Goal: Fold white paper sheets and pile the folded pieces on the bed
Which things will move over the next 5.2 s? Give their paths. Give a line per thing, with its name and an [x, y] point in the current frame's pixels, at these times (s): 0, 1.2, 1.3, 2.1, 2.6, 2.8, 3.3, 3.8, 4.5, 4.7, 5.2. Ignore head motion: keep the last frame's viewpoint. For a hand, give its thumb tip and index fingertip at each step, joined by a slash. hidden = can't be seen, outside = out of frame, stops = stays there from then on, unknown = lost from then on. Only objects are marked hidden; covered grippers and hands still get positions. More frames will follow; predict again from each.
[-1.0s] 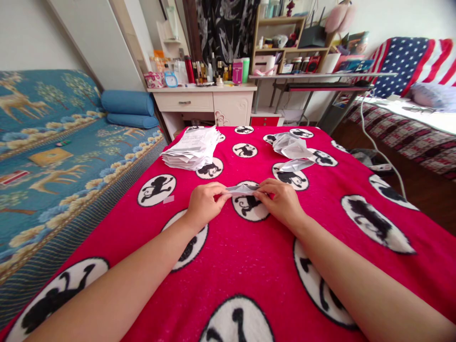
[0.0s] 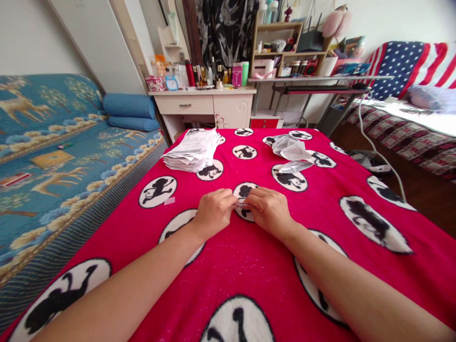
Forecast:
folded white paper boat: [241, 202] [288, 164] [290, 157] [299, 158] stops
creased white paper sheet: [195, 144] [195, 144] [195, 144] [195, 144] [195, 144] [195, 144] [195, 143] [195, 143] [194, 144] [195, 143] [213, 159]
left hand: [237, 203]/[237, 205] [241, 200]/[241, 202] [241, 200]/[242, 202] [239, 200]/[241, 201] [204, 153]/[207, 148] [202, 154]/[197, 145] [199, 158]/[198, 156] [201, 163]/[200, 156] [208, 161]/[203, 159] [204, 157]/[202, 156] [222, 185]/[219, 187]
right hand: [246, 202]/[247, 208] [300, 166]/[294, 159] [302, 161]/[297, 156] [285, 171]/[295, 150] [257, 185]/[263, 171] [257, 184]/[262, 173] [257, 184]/[259, 180] [258, 184]/[260, 183] stops

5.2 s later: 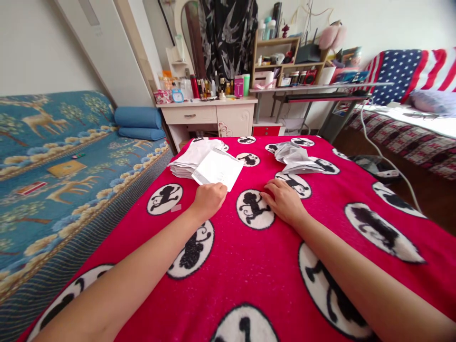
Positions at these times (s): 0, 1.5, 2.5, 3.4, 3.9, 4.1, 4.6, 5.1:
creased white paper sheet: [218, 168] hidden [202, 156] [211, 157] [262, 197] [268, 206] [251, 208] [258, 198]

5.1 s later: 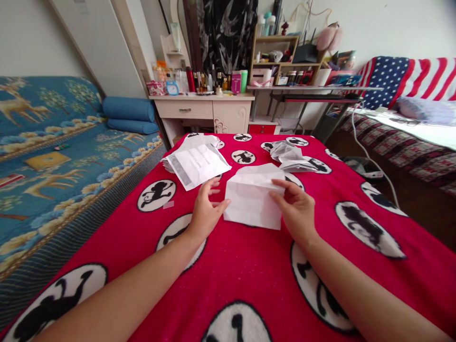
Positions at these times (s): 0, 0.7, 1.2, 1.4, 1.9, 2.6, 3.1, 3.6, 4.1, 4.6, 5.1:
creased white paper sheet: [254, 196] [237, 188] [246, 223] [244, 218] [243, 216] [242, 193] [247, 211] [238, 218] [245, 221] [252, 220] [244, 223]
left hand: [230, 199]/[220, 180] [230, 197]/[233, 196] [234, 213]/[236, 212] [230, 206]/[231, 195] [226, 200]/[227, 194] [238, 222]/[246, 202] [236, 206]/[236, 200] [230, 210]/[227, 191] [242, 225]/[240, 222] [238, 221]/[248, 217] [238, 221]/[249, 211]
right hand: [273, 192]/[274, 180] [255, 219]/[246, 207] [269, 183]/[255, 198] [261, 203]/[256, 207] [262, 209]/[257, 208] [241, 228]/[225, 209] [259, 195]/[267, 174] [250, 216]/[244, 210] [250, 222]/[237, 216] [261, 203]/[265, 199] [251, 221]/[250, 216]

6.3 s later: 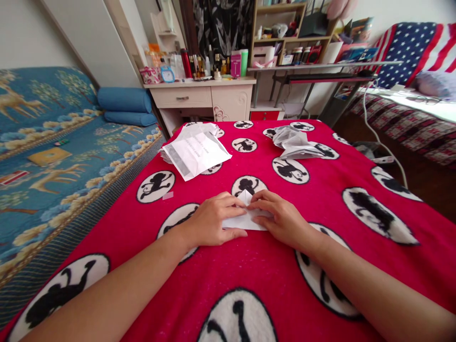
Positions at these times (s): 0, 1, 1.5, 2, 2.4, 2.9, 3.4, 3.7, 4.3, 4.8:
left hand: [246, 232]/[251, 215] [234, 207]/[240, 200] [218, 212]/[242, 211] [227, 211]/[241, 210] [223, 199]/[235, 201] [220, 205]/[236, 203] [220, 206]/[237, 204] [220, 207]/[239, 207] [230, 201]/[233, 201] [232, 197]/[230, 193]
right hand: [255, 218]/[247, 210] [259, 209]/[257, 195] [260, 232]/[254, 212] [264, 227]/[252, 212] [259, 219]/[254, 215] [267, 218]/[266, 220] [272, 220]/[267, 225] [266, 225]/[274, 232] [265, 208]/[281, 214] [268, 194]/[273, 191]

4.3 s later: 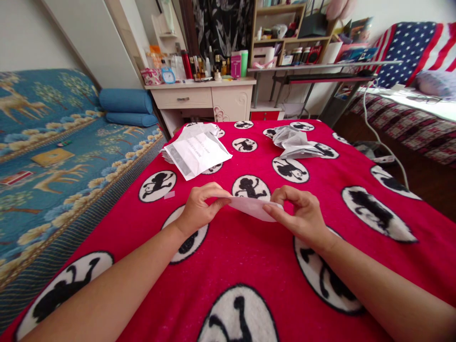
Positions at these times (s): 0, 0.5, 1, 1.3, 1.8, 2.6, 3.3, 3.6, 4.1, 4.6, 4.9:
creased white paper sheet: [251, 207] [248, 204] [249, 215] [247, 219] [247, 220] [252, 211] [252, 169] [250, 185] [247, 178] [255, 179] [254, 177]
left hand: [231, 200]/[233, 200] [232, 195]/[231, 192] [231, 206]/[230, 202] [231, 204]/[233, 204] [233, 210]/[227, 212] [251, 238]/[252, 206] [263, 173]/[258, 176] [256, 175]/[251, 176] [253, 176]/[249, 175] [251, 174]/[244, 177] [252, 170]/[252, 181]
right hand: [265, 206]/[281, 212] [268, 192]/[273, 189] [261, 207]/[263, 197] [262, 211]/[259, 210] [259, 216]/[261, 213] [261, 198]/[262, 199] [259, 164]/[262, 168] [255, 175]/[261, 181] [253, 173]/[256, 183] [255, 174]/[260, 180] [259, 168]/[257, 177]

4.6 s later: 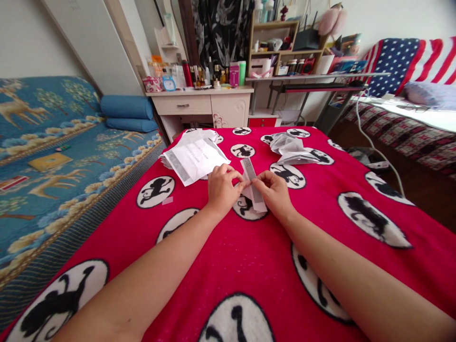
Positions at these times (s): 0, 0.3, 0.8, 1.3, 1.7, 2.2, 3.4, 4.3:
left hand: [248, 180]/[242, 183] [250, 176]/[250, 187] [248, 178]/[251, 185] [246, 177]/[250, 184] [251, 185]/[249, 186] [239, 182]/[236, 183] [231, 188]/[243, 189] [248, 179]/[247, 181]
right hand: [252, 180]/[257, 186] [256, 174]/[254, 183] [253, 177]/[256, 183] [249, 180]/[255, 184] [249, 182]/[253, 183] [259, 180]/[260, 179] [261, 193]/[250, 189] [254, 179]/[253, 185]

